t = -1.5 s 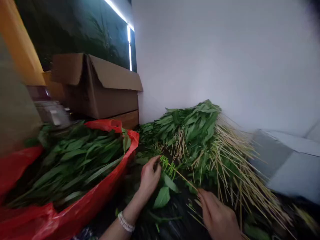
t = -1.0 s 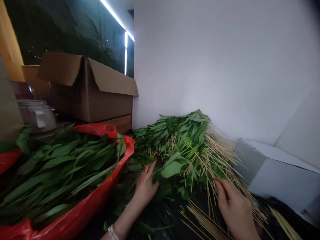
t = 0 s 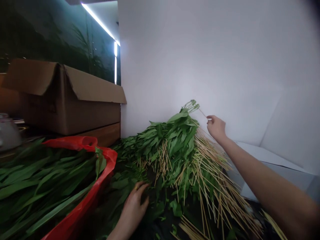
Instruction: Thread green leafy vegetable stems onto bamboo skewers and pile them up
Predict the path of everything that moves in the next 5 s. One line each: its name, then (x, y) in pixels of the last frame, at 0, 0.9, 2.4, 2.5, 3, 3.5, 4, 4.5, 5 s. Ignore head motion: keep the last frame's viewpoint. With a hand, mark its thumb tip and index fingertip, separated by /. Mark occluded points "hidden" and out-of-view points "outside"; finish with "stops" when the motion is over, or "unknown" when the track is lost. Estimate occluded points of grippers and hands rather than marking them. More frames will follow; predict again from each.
bamboo skewer: hidden hidden hidden hidden (202, 236) (188, 210) (186, 213) (186, 214) (186, 219)
leafy green stem: hidden hidden (150, 225) (150, 227) (154, 232) (151, 229) (147, 227) (146, 227) (143, 230)
left hand: (145, 196)/(151, 186) (152, 195)/(154, 197) (157, 192)/(159, 194) (159, 194)/(161, 194) (162, 199)/(164, 197) (159, 198)/(160, 195) (160, 195)/(161, 194) (160, 198)/(161, 195) (160, 202)/(159, 199)
right hand: (208, 121)/(206, 118) (209, 180)/(199, 171) (184, 215)/(181, 211) (200, 232)/(195, 232) outside (186, 211)/(177, 198) (185, 217)/(176, 204) (185, 218)/(176, 204) (185, 222)/(174, 207)

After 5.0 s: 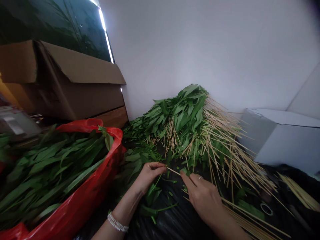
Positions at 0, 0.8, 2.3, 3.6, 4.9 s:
leafy green stem: (154, 190) (162, 191) (162, 195) stops
leafy green stem: hidden hidden (162, 178) (160, 176) (160, 185)
left hand: (168, 169)/(167, 167) (168, 170)/(169, 165) (155, 158)/(155, 153) (168, 167)/(168, 164) (171, 171)/(172, 174)

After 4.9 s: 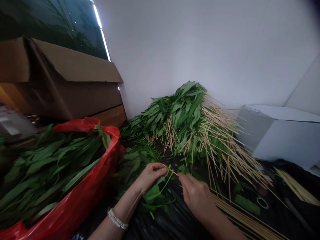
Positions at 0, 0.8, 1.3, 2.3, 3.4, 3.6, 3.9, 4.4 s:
bamboo skewer: (188, 182) (189, 178) (188, 178) (187, 180) (191, 176) stops
leafy green stem: (158, 193) (159, 189) (158, 189) (157, 191) (160, 179) (161, 178) (161, 178) hidden
leafy green stem: hidden hidden (157, 168) (158, 171) (168, 174) hidden hidden hidden
left hand: (169, 169)/(169, 172) (172, 178)/(173, 178) (162, 160)/(164, 159) (164, 163)/(165, 163) (160, 157)/(161, 156) (170, 181)/(168, 183) (171, 201)/(173, 204) (165, 157)/(165, 154)
right hand: (184, 180)/(177, 175) (186, 176)/(181, 173) (186, 177)/(179, 171) (186, 179)/(178, 173) (189, 176)/(183, 170) (191, 176)/(185, 171) stops

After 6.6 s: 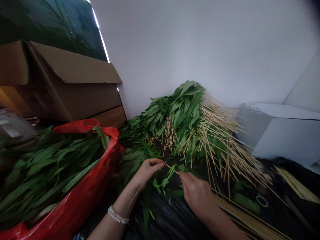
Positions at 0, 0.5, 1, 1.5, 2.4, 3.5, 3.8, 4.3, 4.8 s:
bamboo skewer: (187, 180) (185, 182) (180, 187) (180, 186) (186, 179) (185, 180) (186, 181) (186, 181) (178, 187)
leafy green stem: (158, 185) (157, 189) (152, 194) (152, 194) hidden hidden hidden hidden hidden
leafy green stem: hidden hidden hidden (154, 164) (155, 167) (157, 171) (158, 172) (159, 173) hidden
left hand: (167, 164)/(166, 165) (163, 161)/(165, 164) (158, 165)/(159, 162) (156, 165)/(159, 164) (165, 162)/(163, 160) (165, 163)/(165, 163) (167, 164)/(167, 166) (169, 166)/(168, 167) (160, 158)/(163, 158)
right hand: (185, 179)/(178, 174) (183, 180)/(177, 179) (178, 187)/(177, 193) (178, 186)/(176, 192) (183, 178)/(178, 176) (183, 180)/(177, 177) (183, 180)/(178, 177) (183, 181)/(177, 177) (178, 189)/(171, 184)

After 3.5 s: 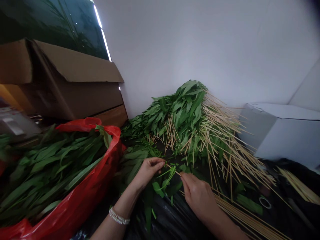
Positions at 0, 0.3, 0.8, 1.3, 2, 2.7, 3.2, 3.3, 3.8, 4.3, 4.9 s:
bamboo skewer: (187, 180) (187, 181) (187, 181) (180, 187) (177, 196) (182, 184) (187, 179) (187, 179) (187, 178) (188, 179) (187, 181)
leafy green stem: hidden hidden hidden hidden hidden (157, 162) (156, 164) (157, 166) (156, 170) (158, 173) (158, 175)
left hand: (167, 162)/(167, 163) (168, 163)/(168, 165) (170, 166)/(170, 167) (162, 157)/(165, 158) (171, 193)/(174, 184) (163, 160)/(164, 159) (160, 156)/(164, 154) (155, 152)/(159, 151) (160, 157)/(160, 157) (164, 162)/(164, 161) (167, 166)/(165, 165)
right hand: (184, 179)/(179, 177) (184, 180)/(179, 177) (185, 180)/(179, 177) (179, 189)/(172, 183) (176, 202)/(171, 202) (181, 185)/(174, 180) (185, 179)/(179, 176) stops

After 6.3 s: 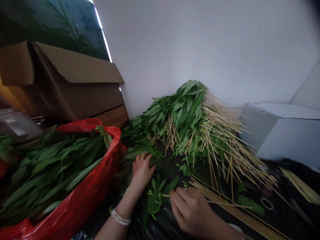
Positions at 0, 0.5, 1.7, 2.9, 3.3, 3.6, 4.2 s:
bamboo skewer: (177, 197) (177, 196) (176, 200) (189, 174) (189, 175) (189, 177) (176, 194)
leafy green stem: hidden (159, 155) (168, 163) (160, 168) (161, 170) (161, 172) hidden
left hand: (155, 165)/(155, 157) (160, 162)/(160, 163) (170, 164)/(173, 161) (168, 158)/(170, 158) (169, 159)/(170, 159) (169, 161)/(170, 161) (164, 155)/(166, 157)
right hand: (176, 201)/(171, 204) (176, 199)/(172, 203) (173, 206)/(168, 203) (188, 176)/(183, 172) (188, 176)/(182, 172) (188, 178)/(181, 173) (176, 197)/(169, 193)

